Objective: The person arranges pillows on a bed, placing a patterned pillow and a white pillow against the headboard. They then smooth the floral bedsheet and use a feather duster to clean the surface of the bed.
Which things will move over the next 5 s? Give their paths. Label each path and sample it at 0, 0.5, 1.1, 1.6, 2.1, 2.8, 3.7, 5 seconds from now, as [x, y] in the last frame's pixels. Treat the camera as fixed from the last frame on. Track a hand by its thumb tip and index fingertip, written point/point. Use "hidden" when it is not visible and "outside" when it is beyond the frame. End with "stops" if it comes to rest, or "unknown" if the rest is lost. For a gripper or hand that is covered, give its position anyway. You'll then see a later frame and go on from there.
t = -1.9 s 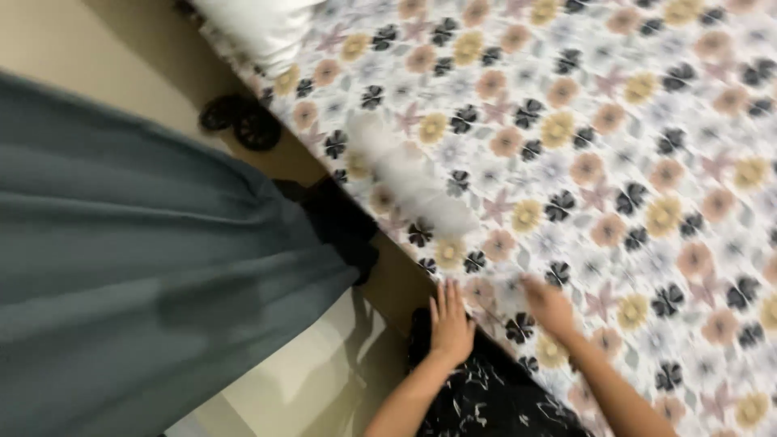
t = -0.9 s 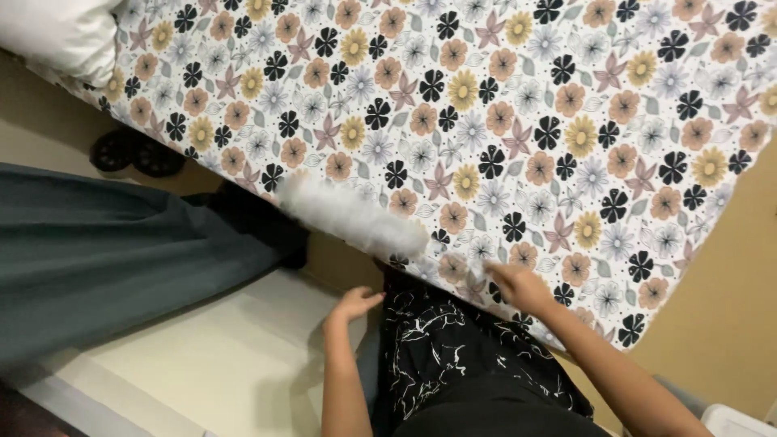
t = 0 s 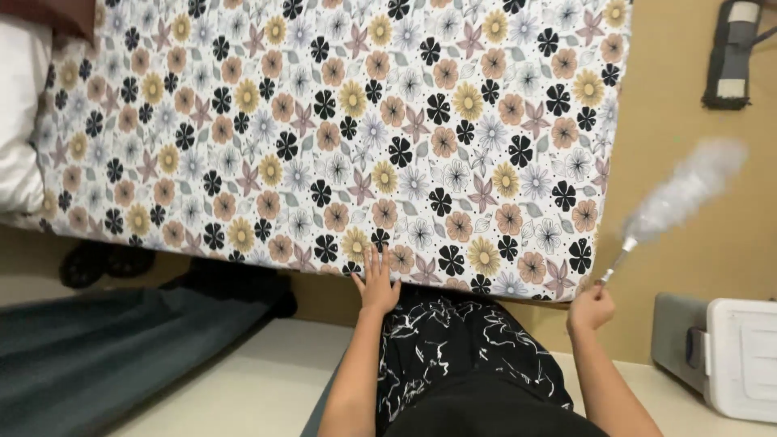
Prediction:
grey-white feather duster: [671, 202] [324, 199] [666, 208] [496, 181] [676, 115] outside outside outside
left hand: [400, 284]/[383, 248] [390, 290]/[381, 252] [403, 269]/[381, 252] [532, 285]/[497, 262] [527, 277]/[496, 261] [645, 208]/[609, 189] [641, 50]/[625, 44] outside
right hand: [594, 282]/[586, 286] [416, 281]/[412, 272] [615, 242]/[610, 244] [580, 265]/[572, 256] [660, 220]/[647, 218] outside outside outside

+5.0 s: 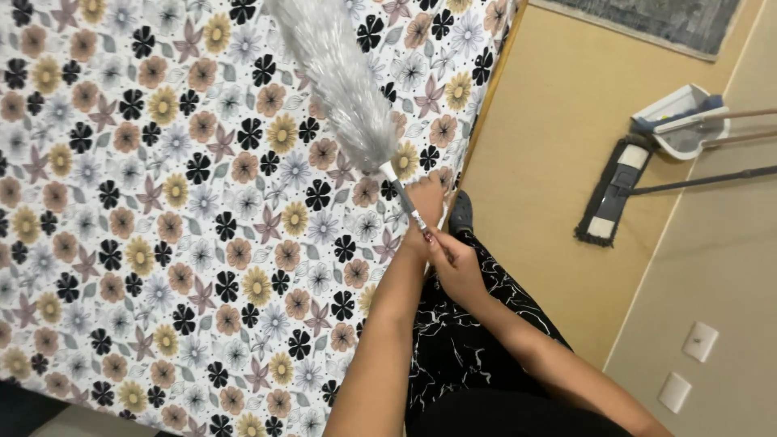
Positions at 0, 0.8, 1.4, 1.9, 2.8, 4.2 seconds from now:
grey-white feather duster: [350, 103] [329, 142] [397, 101] [497, 111] outside outside
left hand: [446, 187]/[434, 181] [484, 231]/[474, 231] [428, 280]/[421, 236] [470, 290]/[467, 279] [511, 130]/[506, 124] outside
right hand: [431, 244]/[424, 238] [445, 219]/[439, 211] [463, 242]/[461, 239] [548, 231]/[547, 224] [663, 59]/[657, 59] outside

